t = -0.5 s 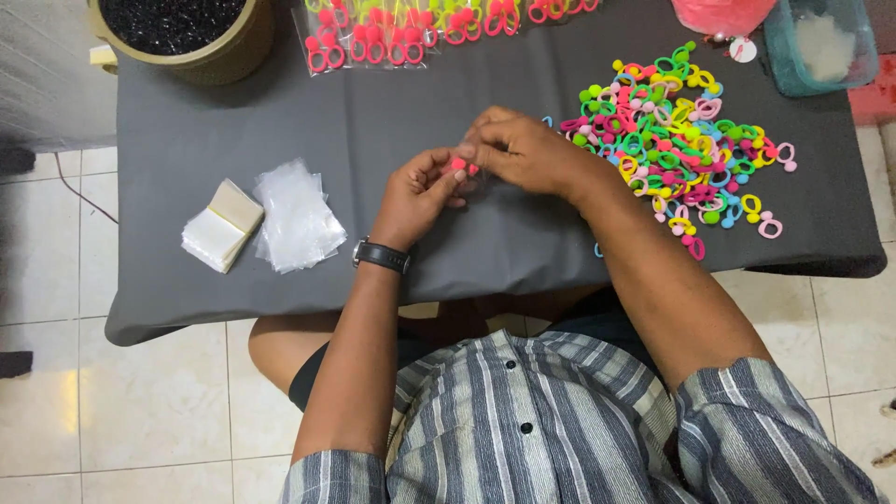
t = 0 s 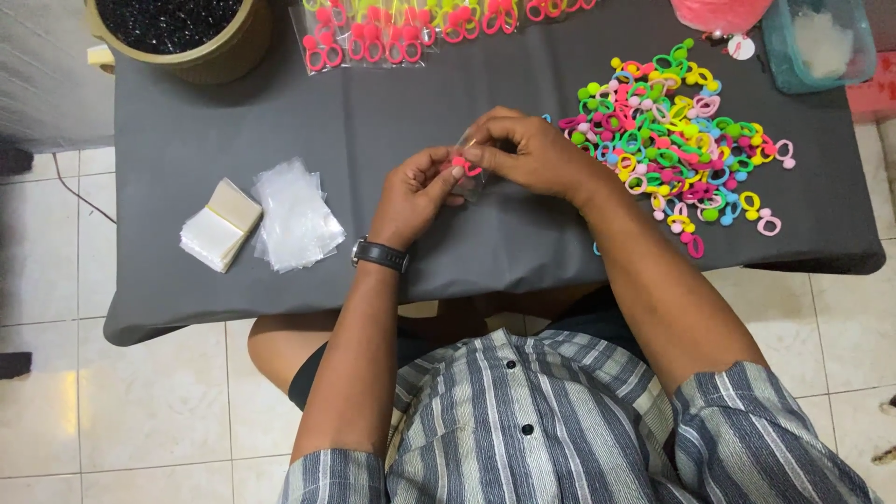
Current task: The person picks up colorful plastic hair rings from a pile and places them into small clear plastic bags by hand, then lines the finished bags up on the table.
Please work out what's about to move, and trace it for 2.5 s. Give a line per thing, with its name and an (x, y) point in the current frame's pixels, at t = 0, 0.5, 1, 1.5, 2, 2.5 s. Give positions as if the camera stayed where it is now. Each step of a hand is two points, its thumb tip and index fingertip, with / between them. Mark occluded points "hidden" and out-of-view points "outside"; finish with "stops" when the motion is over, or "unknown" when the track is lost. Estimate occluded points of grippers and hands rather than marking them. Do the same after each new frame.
small clear bag with pink hair rings: (466, 167) (465, 160) (460, 168) (455, 166) (441, 121) (453, 29)
left hand: (462, 168)/(462, 149) (457, 164)/(457, 144) (459, 172)/(459, 145) (460, 179)/(456, 147) (442, 163)/(409, 122) (436, 158)/(422, 123)
right hand: (465, 157)/(467, 161) (474, 158)/(473, 146) (477, 173)/(474, 161) (467, 165)/(457, 153) (461, 122)/(462, 114) (475, 31)/(474, 40)

